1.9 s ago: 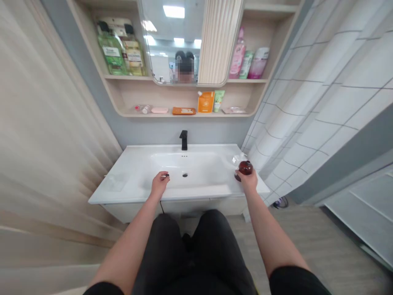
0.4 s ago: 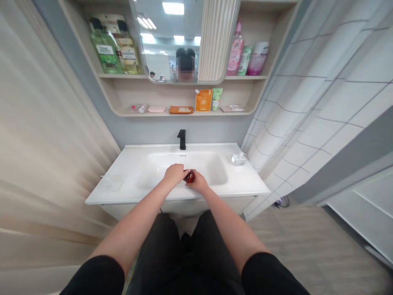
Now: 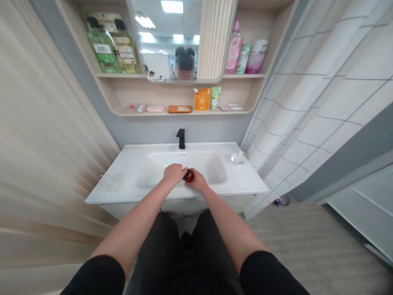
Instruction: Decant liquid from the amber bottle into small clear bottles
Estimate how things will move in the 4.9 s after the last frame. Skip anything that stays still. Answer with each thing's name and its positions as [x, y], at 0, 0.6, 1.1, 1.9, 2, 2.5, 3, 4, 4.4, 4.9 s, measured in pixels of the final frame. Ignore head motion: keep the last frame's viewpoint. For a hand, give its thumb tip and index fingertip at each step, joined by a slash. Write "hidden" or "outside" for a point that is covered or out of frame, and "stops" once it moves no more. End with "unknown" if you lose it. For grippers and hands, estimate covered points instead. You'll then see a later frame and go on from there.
amber bottle: [189, 176] [190, 176] [190, 175] [188, 174] [188, 174] [189, 174] [204, 169] [254, 173] [251, 175] [251, 175]
small black cap: [187, 174] [187, 172] [186, 172] [155, 163] [141, 166] [131, 166] stops
small clear bottle: [237, 158] [237, 158] [237, 158] [237, 158] [237, 158] [237, 158] [237, 158] [227, 160] [188, 176] [180, 175]
white pump top: [243, 154] [243, 154] [243, 154] [243, 154] [243, 154] [243, 154] [243, 154] [233, 156] [194, 175] [182, 171]
left hand: [187, 168]/[181, 172] [187, 169]/[183, 171] [186, 171]/[184, 170] [159, 163]/[156, 164] [145, 166]/[143, 165] [132, 168]/[128, 166] [166, 154]/[165, 150] [229, 166]/[224, 157] [191, 182]/[187, 171] [187, 179]/[181, 169]
right hand: [186, 184]/[188, 172] [186, 184]/[188, 171] [186, 183]/[188, 171] [186, 183]/[189, 171] [185, 183]/[189, 171] [186, 183]/[189, 170] [198, 176]/[204, 167] [255, 176]/[267, 167] [211, 176]/[211, 172] [178, 170]/[186, 170]

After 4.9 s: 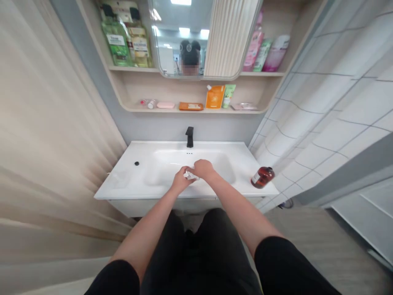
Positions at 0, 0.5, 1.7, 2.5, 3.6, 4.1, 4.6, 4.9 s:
white pump top: [193, 170] [195, 169] [193, 168] [194, 170] [201, 163] [204, 163] [218, 160] [224, 161]
right hand: [187, 169]/[195, 170] [193, 172]/[194, 167] [194, 174]/[190, 164] [196, 176]/[192, 170] [202, 165]/[197, 162] [205, 164]/[201, 161] [217, 161]/[217, 160] [235, 166]/[231, 165]

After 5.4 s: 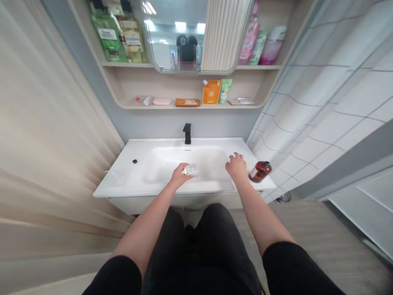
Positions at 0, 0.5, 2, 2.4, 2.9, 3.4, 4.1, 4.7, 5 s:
amber bottle: [260, 171] [262, 170] [202, 168] stops
white pump top: [230, 158] [238, 160] stops
left hand: [194, 176]/[189, 167] [193, 176]/[188, 166] [189, 172]/[187, 160] [190, 173]/[188, 160] [190, 173]/[191, 159] [190, 171]/[193, 158] stops
right hand: [230, 164]/[230, 160] [252, 170]/[277, 166] [199, 177]/[202, 163] [199, 177]/[201, 162] stops

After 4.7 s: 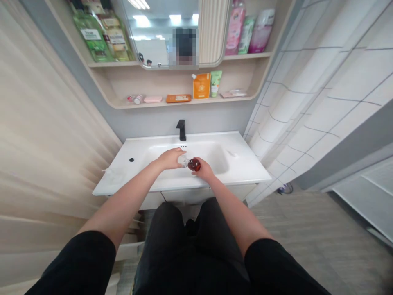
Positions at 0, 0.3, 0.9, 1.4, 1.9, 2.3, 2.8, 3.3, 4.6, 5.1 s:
small clear bottle: [183, 160] [183, 160] [184, 160] [185, 159] [186, 159] [187, 158] [189, 157] [191, 155] stops
left hand: [183, 166]/[187, 153] [184, 165]/[187, 153] [184, 165]/[189, 153] [184, 165]/[189, 153] [183, 164]/[190, 154] [184, 163]/[191, 154] [185, 161]/[192, 154] [187, 157]/[193, 153] [192, 159]/[197, 156] [196, 159]/[199, 158]

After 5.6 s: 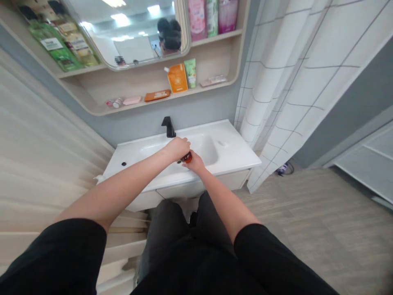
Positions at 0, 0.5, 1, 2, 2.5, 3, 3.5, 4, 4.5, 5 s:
amber bottle: [187, 157] [186, 157] [185, 156] [204, 153] [217, 150] stops
small clear bottle: [178, 149] [176, 148] [158, 162] [164, 163] [165, 163] [163, 163] [164, 164] stops
white pump top: [223, 143] [223, 143] [223, 143] [223, 143] [223, 143] [208, 146] [191, 148] [171, 152] [170, 151] [167, 160]
left hand: [185, 156]/[186, 154] [175, 154]/[180, 145] [164, 165]/[155, 161] [167, 168]/[160, 161] [167, 168]/[160, 161] [166, 166]/[160, 160] [168, 167]/[161, 161] [168, 169]/[162, 160] stops

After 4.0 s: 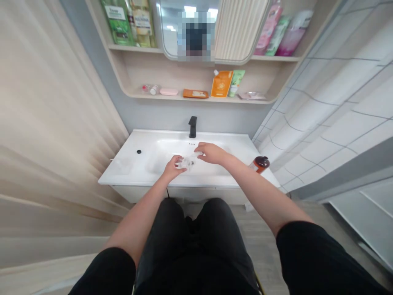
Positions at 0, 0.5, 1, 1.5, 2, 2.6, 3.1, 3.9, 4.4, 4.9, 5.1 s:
small clear bottle: [186, 163] [185, 163] [185, 165] [185, 164] [184, 164] [184, 162] [183, 163] [182, 163] [165, 164] [128, 167] [129, 166]
white pump top: [198, 153] [197, 153] [189, 160] [189, 154] [189, 160] [190, 158] [187, 161] [186, 159] [167, 159] [123, 161] [123, 160]
left hand: [187, 169]/[182, 158] [186, 170]/[182, 158] [187, 171]/[183, 159] [187, 169]/[182, 159] [187, 169]/[182, 159] [185, 168]/[180, 158] [187, 169]/[182, 159] [187, 169]/[181, 159] [170, 167]/[160, 159] [138, 170]/[122, 168] [140, 170]/[124, 168]
right hand: [199, 157]/[194, 153] [199, 155]/[194, 152] [191, 163]/[186, 160] [184, 155]/[185, 156] [182, 159]/[192, 163] [188, 164]/[188, 155] [183, 166]/[184, 156] [183, 161]/[185, 159] [197, 170]/[196, 167] [208, 171]/[206, 170] [209, 171]/[207, 170]

